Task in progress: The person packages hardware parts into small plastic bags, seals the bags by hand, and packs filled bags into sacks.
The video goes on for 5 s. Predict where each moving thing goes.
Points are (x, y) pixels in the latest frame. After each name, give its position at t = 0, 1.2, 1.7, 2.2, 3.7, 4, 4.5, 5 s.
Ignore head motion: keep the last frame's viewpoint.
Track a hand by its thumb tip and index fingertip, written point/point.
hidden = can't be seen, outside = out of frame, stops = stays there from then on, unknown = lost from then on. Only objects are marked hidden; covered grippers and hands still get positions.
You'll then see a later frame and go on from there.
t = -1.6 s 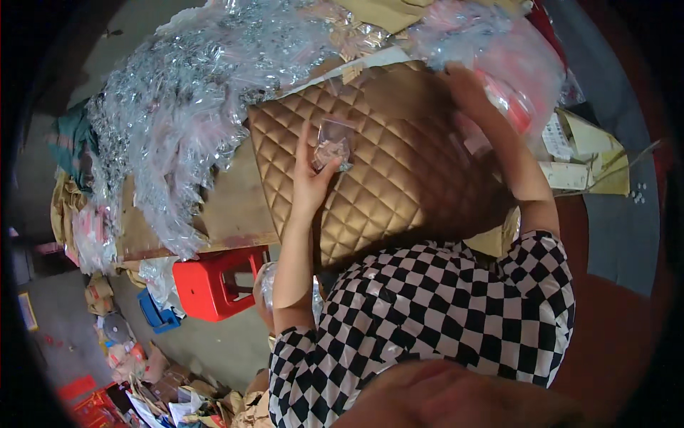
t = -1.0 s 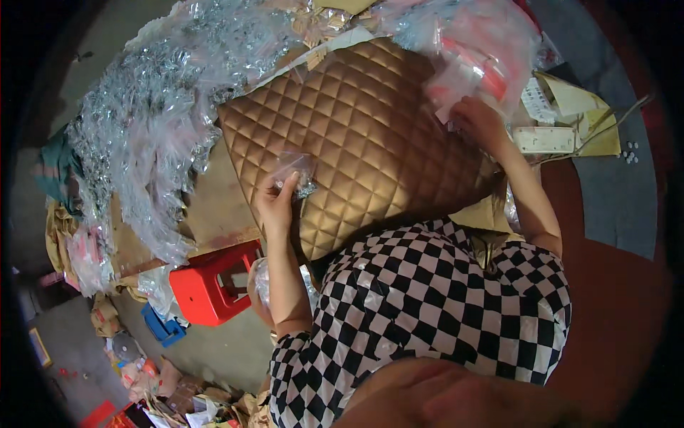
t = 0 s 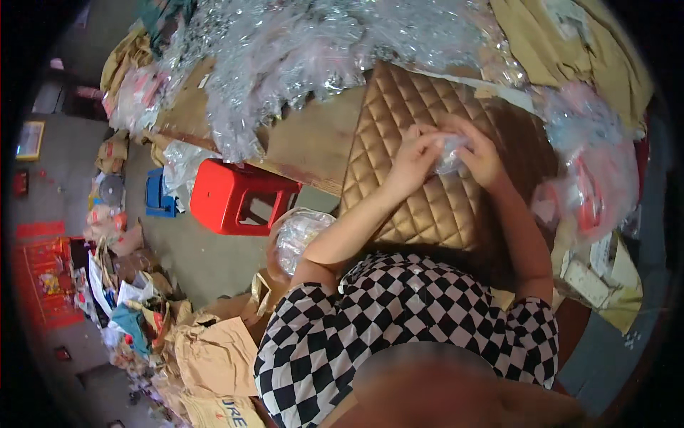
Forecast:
small clear packets of dowels and hardware: (450, 154) (486, 133) (437, 186) hidden hidden hidden hidden hidden
small clear packet with white pad: (452, 149) (491, 129) hidden hidden hidden hidden hidden hidden
clear zip bag of screws: hidden (418, 162) (433, 192) (414, 187) (415, 195) (418, 190) (422, 184) (366, 229)
left hand: (437, 143)/(442, 136) (395, 150)/(394, 146) (413, 206)/(431, 201) (403, 210)/(420, 204) (411, 209)/(409, 199) (414, 189)/(410, 171) (399, 173)/(398, 163) (334, 225)/(333, 227)
right hand: (452, 147)/(449, 121) (494, 125)/(491, 108) (442, 188)/(424, 168) (454, 201)/(436, 184) (448, 203)/(446, 196) (452, 184)/(456, 179) (458, 185)/(462, 177) (430, 198)/(424, 190)

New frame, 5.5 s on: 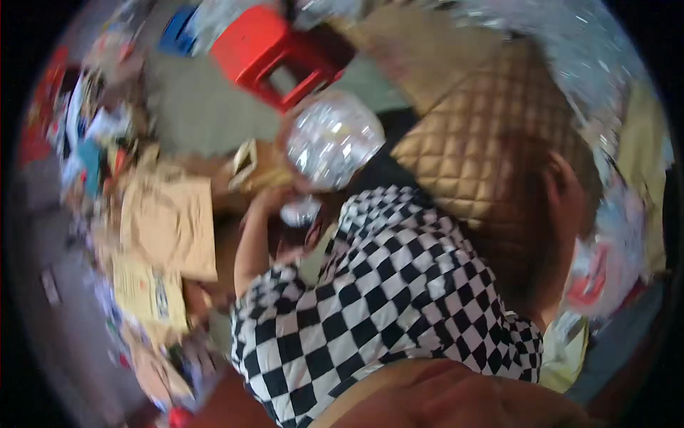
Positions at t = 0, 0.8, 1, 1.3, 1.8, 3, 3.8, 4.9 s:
bunch of clear hardware packets: hidden (582, 70) (582, 70) (582, 74) (574, 108) (577, 78) (563, 97) (563, 97)
left hand: (292, 199)/(294, 194) (534, 125)/(545, 103) (534, 124)/(544, 102) (533, 123)/(542, 101) (537, 125)/(543, 102) (537, 123)/(544, 103) (534, 122)/(541, 103) (528, 104)/(543, 100)
right hand: (549, 171)/(554, 154) (585, 84)/(599, 54) (589, 79)/(594, 54) (595, 72)/(598, 61) (602, 95)/(603, 87) (591, 30)/(582, 28) (593, 42)/(605, 42) (588, 123)/(591, 113)

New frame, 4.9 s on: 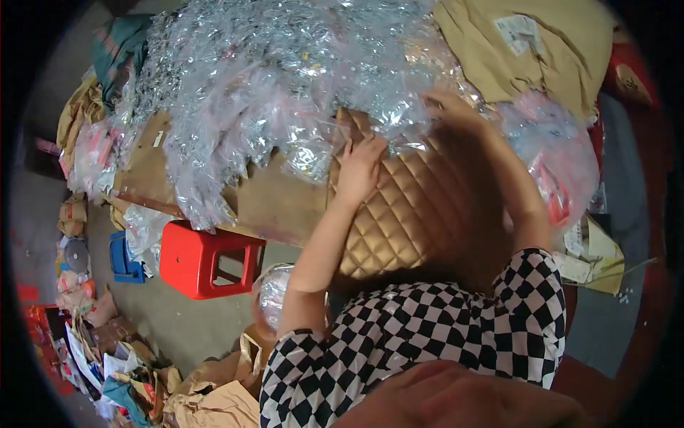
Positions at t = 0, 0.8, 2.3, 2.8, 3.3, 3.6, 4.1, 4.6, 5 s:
small clear packets of dowels and hardware: hidden (420, 192) (411, 221) (392, 214) (412, 232) (447, 230) (450, 210) (468, 170) (428, 205)
small clear packet with white pad: hidden hidden hidden (498, 230) (487, 237) (455, 226) (454, 209) (470, 168) hidden
clear zip bag of screws: hidden hidden hidden hidden hidden hidden (319, 146) (416, 204) (415, 204)
left hand: (380, 159)/(386, 143) (408, 163)/(411, 164) (413, 218)/(413, 200) (385, 204)/(387, 190) (410, 232)/(412, 223) (445, 221)/(443, 213) (309, 132)/(312, 129) (406, 215)/(407, 208) (416, 227)/(423, 220)
right hand: (434, 106)/(429, 94) (478, 166)/(478, 152) (513, 171)/(514, 166) (499, 255)/(492, 238) (492, 238)/(493, 230) (457, 224)/(449, 210) (459, 212)/(460, 197) (479, 179)/(476, 164) (444, 217)/(431, 201)

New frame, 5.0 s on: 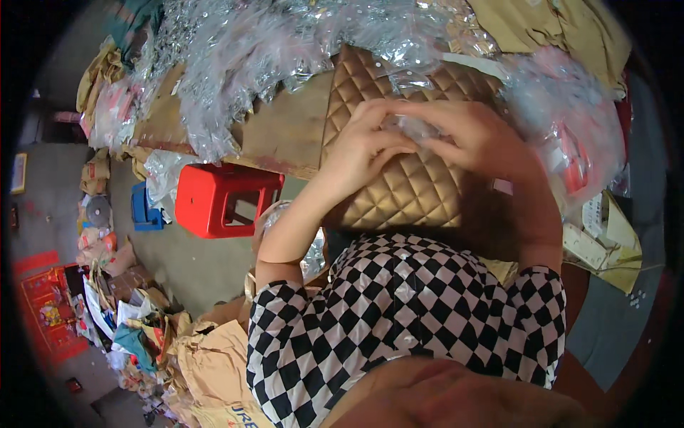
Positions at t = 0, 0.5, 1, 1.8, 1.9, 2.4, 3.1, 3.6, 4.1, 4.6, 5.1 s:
clear zip bag of screws: (406, 134) (389, 132) (397, 139) (399, 133) (398, 127) (408, 135) stops
small clear packets of dowels and hardware: hidden hidden hidden hidden hidden (465, 43) (454, 119) (414, 130) (453, 165) (455, 141) (473, 139)
small clear packet with white pad: hidden hidden hidden hidden hidden hidden hidden (517, 164) (491, 146) (459, 132) (476, 133)
left hand: (403, 154)/(410, 146) (370, 145)/(377, 132) (400, 149)/(396, 132) (369, 116)/(368, 108) (362, 108)/(360, 105) (411, 103)/(408, 91) (447, 104)/(448, 102) (409, 115)/(410, 116) (441, 152)/(443, 145) (392, 97)/(385, 81) (234, 37)/(236, 36)
right hand: (433, 143)/(417, 124) (428, 136)/(426, 127) (423, 125)/(422, 124) (440, 126)/(446, 122) (438, 117)/(446, 115) (468, 48)/(476, 41) (466, 108)/(464, 98) (516, 141)/(514, 129) (494, 152)/(500, 145) (467, 136)/(462, 130) (482, 136)/(478, 128)

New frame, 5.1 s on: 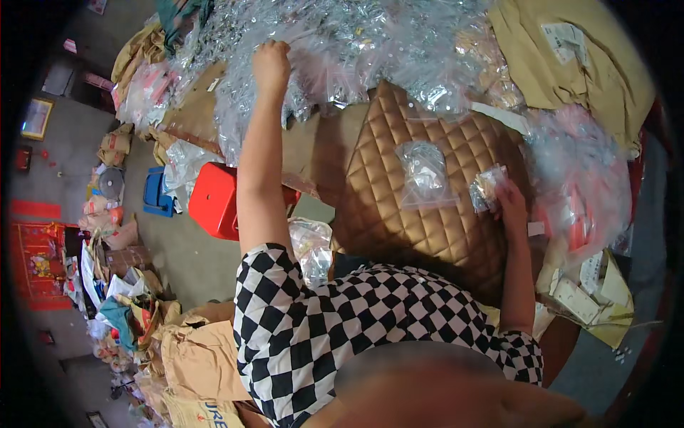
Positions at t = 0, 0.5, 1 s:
small clear packets of dowels and hardware: (488, 188) (489, 188) (504, 179)
small clear packet with white pad: (493, 183) (493, 184) (507, 175)
clear zip bag of screws: hidden (392, 153) (389, 172)
left hand: (281, 51)/(284, 50) (369, 120)/(377, 112) (357, 157)/(351, 154)
right hand: (497, 187)/(495, 179) (499, 187)/(497, 180) (513, 179)/(512, 169)

